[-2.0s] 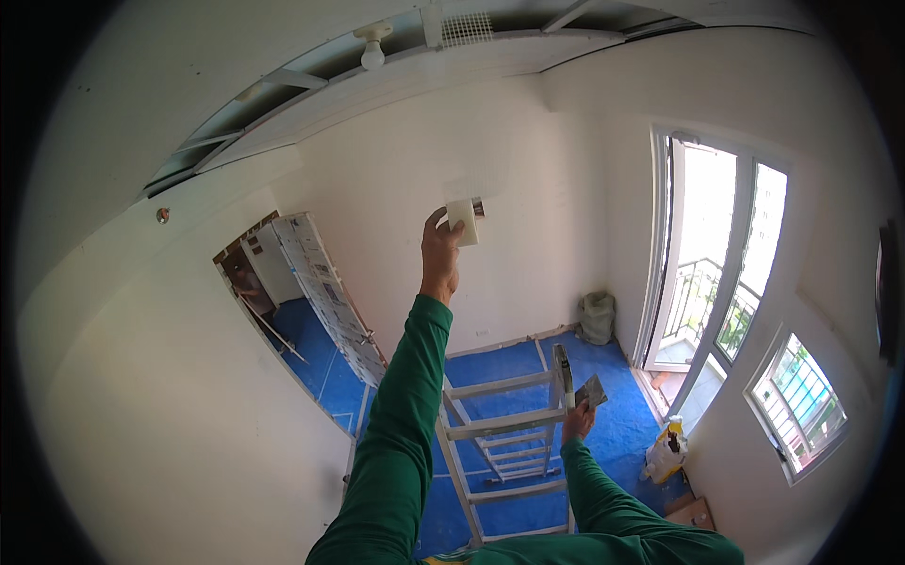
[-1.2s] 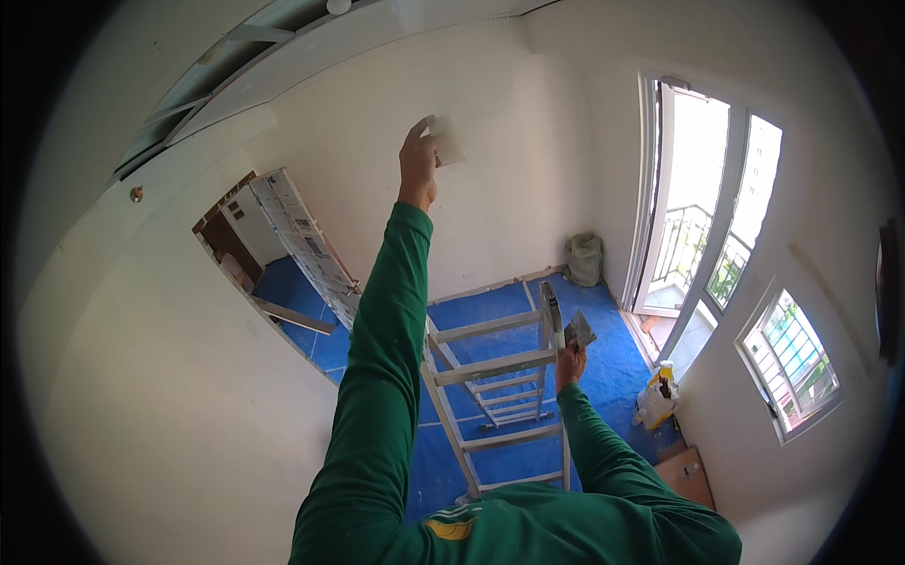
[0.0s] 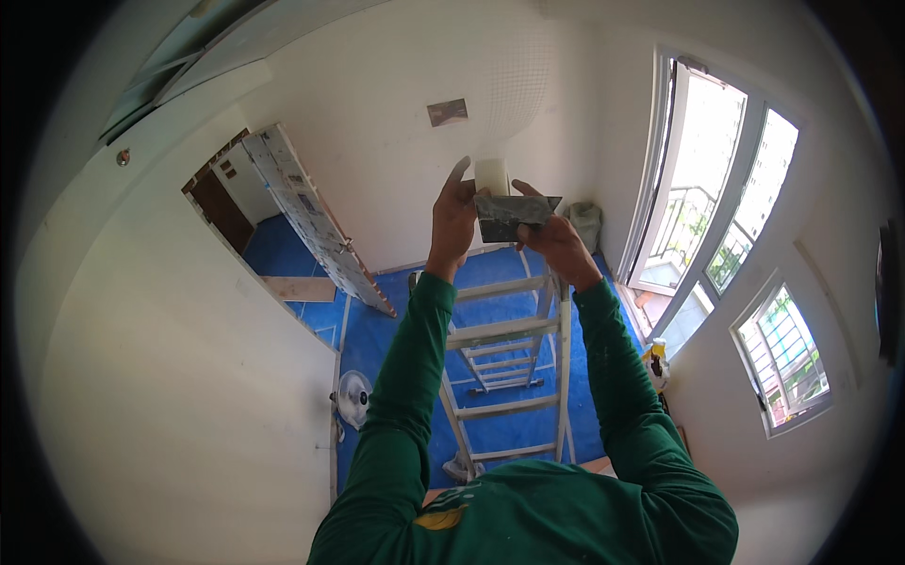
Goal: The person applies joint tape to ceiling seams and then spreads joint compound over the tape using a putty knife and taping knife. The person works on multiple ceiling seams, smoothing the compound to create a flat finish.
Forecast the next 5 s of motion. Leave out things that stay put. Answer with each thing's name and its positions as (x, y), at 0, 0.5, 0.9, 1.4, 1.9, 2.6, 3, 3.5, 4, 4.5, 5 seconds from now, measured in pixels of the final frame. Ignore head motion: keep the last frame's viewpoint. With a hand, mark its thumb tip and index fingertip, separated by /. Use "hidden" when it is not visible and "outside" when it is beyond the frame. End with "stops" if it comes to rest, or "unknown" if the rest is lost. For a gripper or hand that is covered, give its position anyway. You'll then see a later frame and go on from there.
roll of white mesh joint tape: (491, 179) (502, 208) (506, 229) (488, 184) (483, 137) (474, 69) (475, 61) (442, 32) (443, 1) (452, 4) (447, 17)
wide metal putty knife: (515, 216) (506, 243) (512, 264) (495, 224) (495, 106) (486, 103) (481, 99) (529, 209) hidden hidden hidden
left hand: (485, 190)/(469, 161) (491, 225)/(485, 207) (497, 229)/(490, 224) (479, 166)/(471, 157) (466, 121)/(466, 89) (451, 57)/(462, 61) (462, 50)/(469, 55) (441, 8)/(446, 6) outside outside outside
right hand: (519, 227)/(511, 199) (515, 256)/(509, 244) (519, 274)/(509, 259) (507, 230)/(498, 214) (510, 121)/(489, 125) (497, 117)/(489, 102) (497, 111)/(490, 76) (532, 217)/(534, 227) unknown

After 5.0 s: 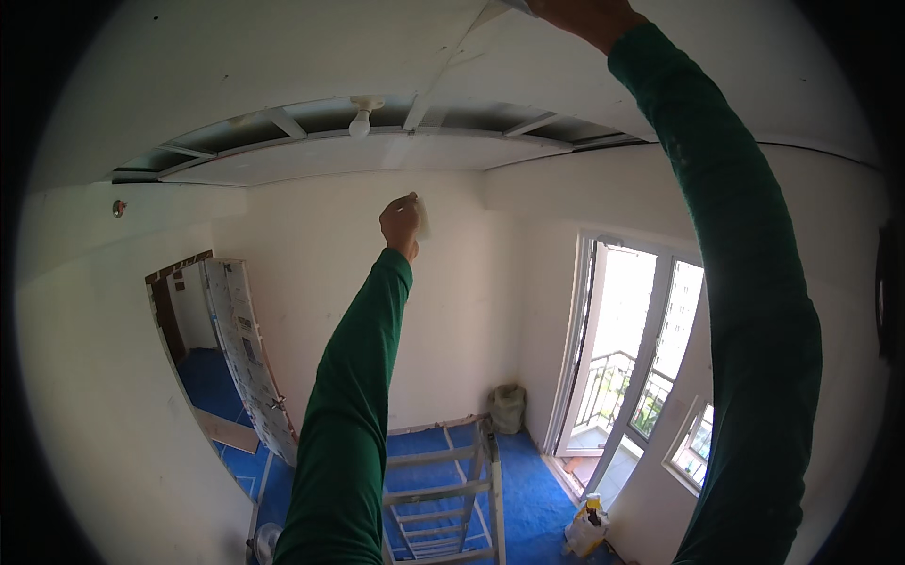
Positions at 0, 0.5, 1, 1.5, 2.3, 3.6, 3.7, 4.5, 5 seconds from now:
roll of white mesh joint tape: (419, 218) (427, 223) (423, 204) (420, 201) (430, 195) (430, 164) (427, 169) (411, 186) (421, 188)
wide metal putty knife: (515, 4) (478, 31) (463, 51) hidden hidden hidden hidden (468, 115) (455, 132)
left hand: (413, 194)/(415, 197) (420, 198)/(422, 200) (438, 191)/(428, 181) (432, 189)/(410, 171) (439, 200)/(420, 172) (434, 165)/(434, 141) (431, 167)/(431, 146) (412, 169)/(415, 159) (424, 176)/(410, 164)
right hand: outside (494, 20)/(503, 22) (478, 40)/(485, 43) (467, 31)/(476, 32) (476, 43)/(477, 42) (462, 69)/(464, 67) (461, 66)/(462, 62) (478, 115)/(486, 112) (460, 142)/(454, 135)

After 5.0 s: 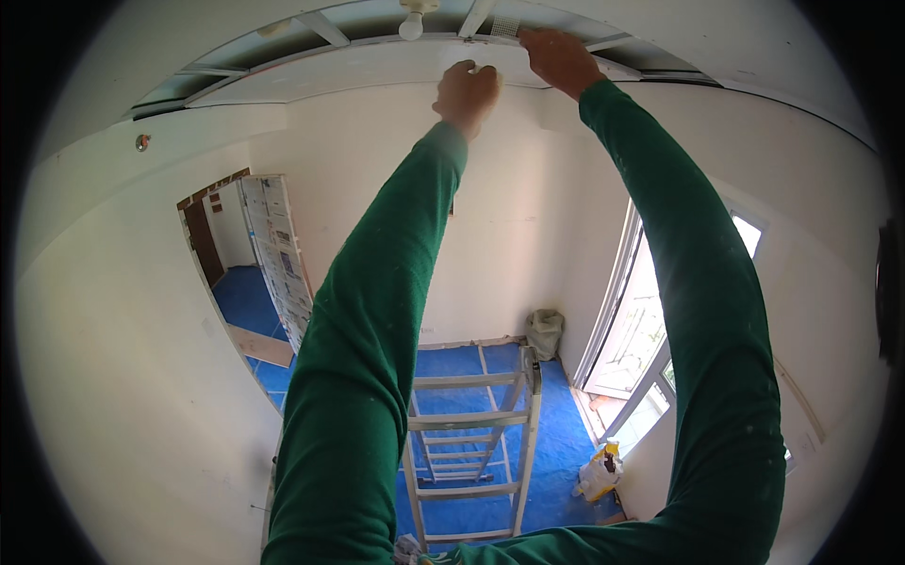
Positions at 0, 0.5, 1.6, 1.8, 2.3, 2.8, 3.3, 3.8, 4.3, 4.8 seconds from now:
roll of white mesh joint tape: (485, 89) (489, 92) (530, 146) (532, 143) (534, 147) (544, 127) (542, 117) (550, 128) (527, 133) (529, 140)
wide metal putty knife: (526, 34) (522, 36) (569, 48) (562, 42) (551, 38) (582, 49) (565, 127) (579, 136) (588, 119) (548, 112)
left hand: (489, 76)/(472, 64) (488, 79)/(470, 58) (539, 121)/(534, 75) (540, 121)/(539, 72) (545, 131)/(570, 94) (533, 118)/(499, 74) (545, 140)/(543, 88) (561, 155)/(569, 86) (528, 144)/(542, 80) (537, 146)/(549, 78)
right hand: (532, 44)/(524, 37) (534, 42)/(536, 34) (588, 49)/(576, 50) (579, 42)/(569, 44) (563, 34)/(559, 37) (601, 52)/(598, 54) (588, 136)/(572, 129) (599, 137)/(577, 129) (609, 131)/(602, 114) (591, 129)/(571, 109)

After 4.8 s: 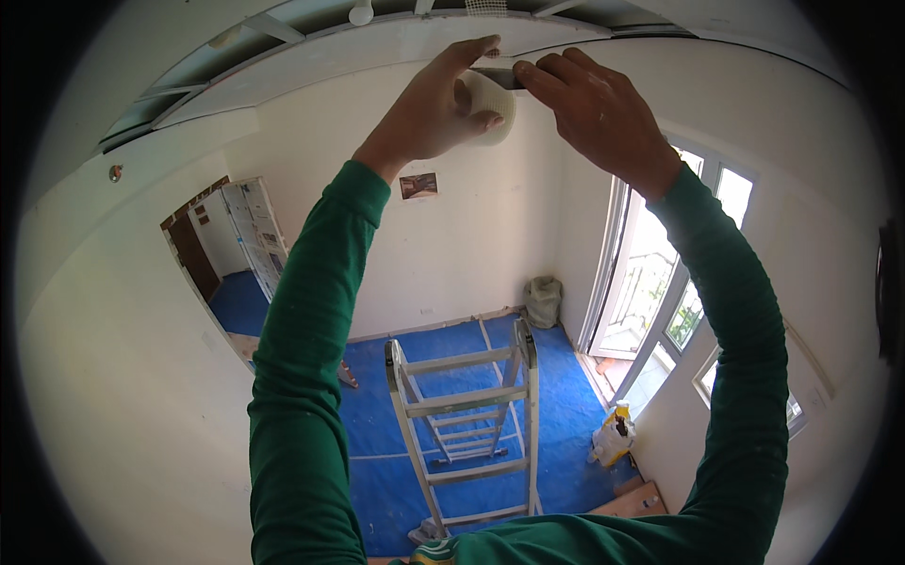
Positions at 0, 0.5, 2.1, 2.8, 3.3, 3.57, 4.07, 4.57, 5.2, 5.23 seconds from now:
roll of white mesh joint tape: (485, 109) (472, 115) hidden (580, 465) stops
wide metal putty knife: (501, 78) (522, 81) (581, 466) outside outside outside outside outside outside outside
left hand: (494, 115)/(497, 42) (480, 120)/(483, 28) (474, 124)/(455, 100) (473, 412)/(454, 406) (472, 420)/(450, 408) (473, 421)/(449, 411) stops
right hand: (551, 89)/(524, 71) (576, 98)/(554, 73) (584, 459)/(591, 459) outside outside outside outside outside outside outside

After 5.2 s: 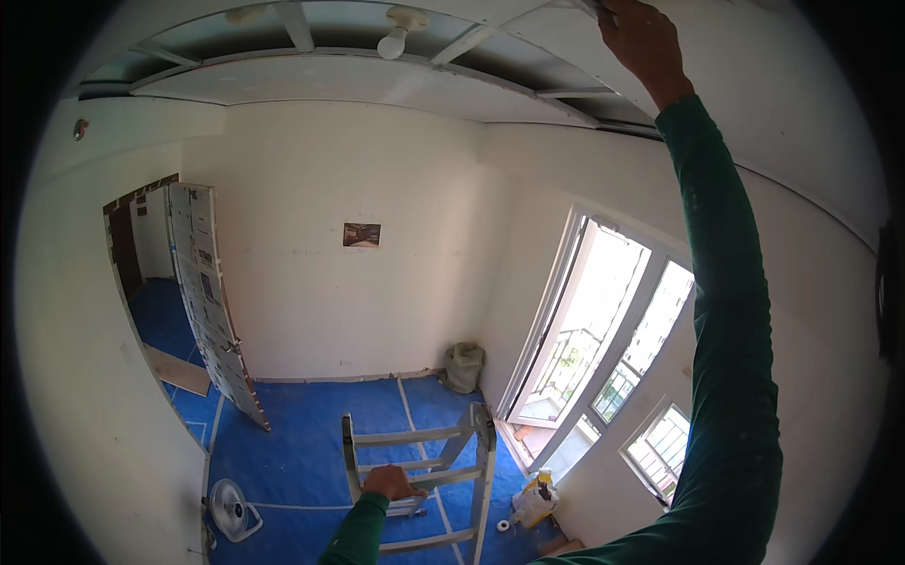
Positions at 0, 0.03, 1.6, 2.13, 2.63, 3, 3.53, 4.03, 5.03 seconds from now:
wide metal putty knife: (585, 6) (580, 6) hidden hidden hidden (831, 485) outside outside outside
left hand: (426, 496)/(396, 485) (426, 495)/(396, 484) (413, 486)/(389, 473) (425, 476)/(399, 464) (406, 482)/(380, 471) (411, 487)/(385, 476) (411, 491)/(387, 484) (405, 486)/(383, 480) (390, 470)/(371, 465)

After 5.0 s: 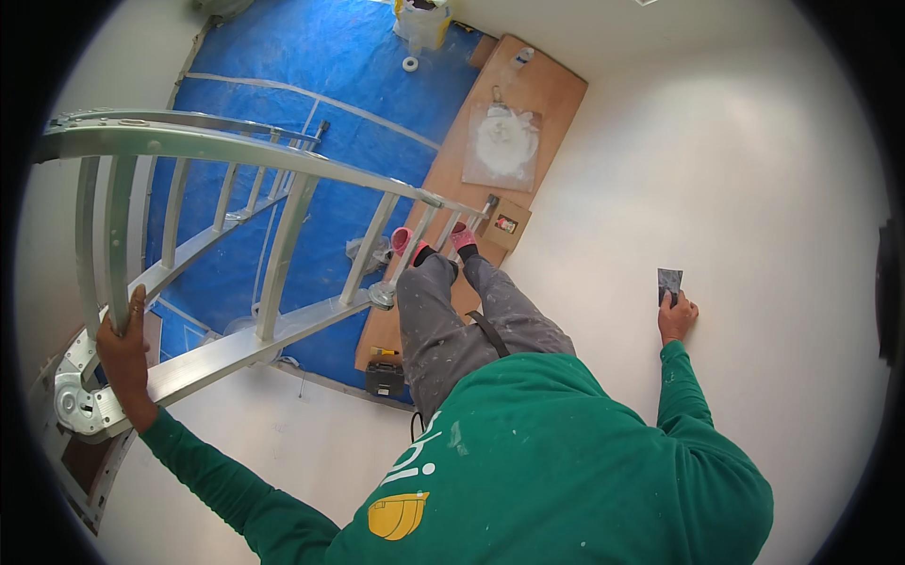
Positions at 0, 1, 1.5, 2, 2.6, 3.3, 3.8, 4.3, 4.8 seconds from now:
wide metal putty knife: (669, 285) (574, 300) (569, 272) (518, 277) (402, 248) (371, 223) (380, 227) (386, 226) (374, 224)
small cardboard box with colorful label: (505, 225) (505, 225) (505, 225) (505, 225) (505, 225) (505, 225) (501, 227) (483, 259) (485, 268)
left hand: (137, 292)/(135, 309) (86, 323)/(81, 315) unknown
right hand: (668, 292)/(674, 294) (578, 305)/(577, 303) (572, 278)/(571, 272) (524, 290)/(520, 282) (488, 295)/(484, 289) (491, 252)/(503, 249) (504, 219)/(513, 201) (491, 253)/(499, 236) (489, 272)/(499, 257)

